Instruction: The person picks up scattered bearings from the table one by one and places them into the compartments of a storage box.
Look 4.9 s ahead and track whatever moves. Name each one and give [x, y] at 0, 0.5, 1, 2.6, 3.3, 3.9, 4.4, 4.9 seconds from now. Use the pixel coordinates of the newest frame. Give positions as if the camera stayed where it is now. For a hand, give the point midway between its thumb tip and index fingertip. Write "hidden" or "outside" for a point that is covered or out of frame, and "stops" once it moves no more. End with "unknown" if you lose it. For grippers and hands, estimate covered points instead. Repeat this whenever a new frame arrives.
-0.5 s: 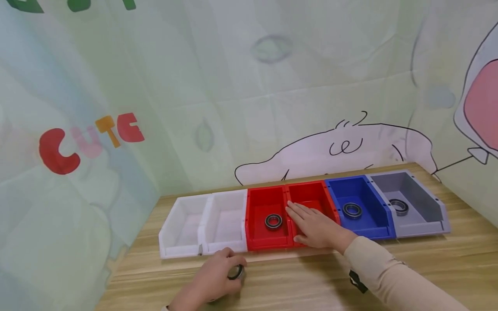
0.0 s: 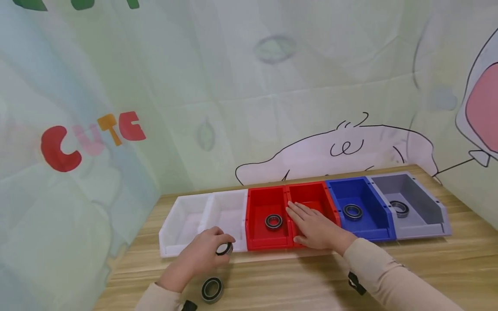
black and silver ball bearing: [223, 248] [225, 231] [231, 223] stops
black and silver ball bearing: [212, 289] [212, 289] [212, 289] [212, 289] [217, 288] [216, 288] [195, 278] [184, 251]
left hand: [223, 247] [222, 229] [227, 223] [225, 228] [215, 285] [215, 289] [195, 273] [184, 247]

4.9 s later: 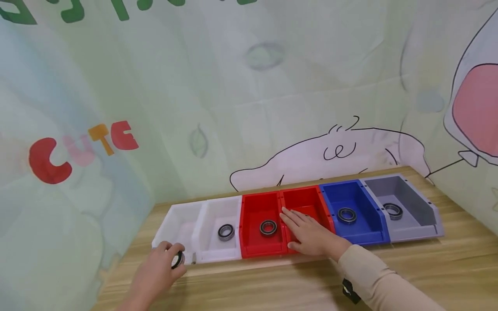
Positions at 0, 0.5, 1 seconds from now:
black and silver ball bearing: [177, 260] [174, 239] [178, 229]
left hand: [177, 256] [174, 236] [176, 226]

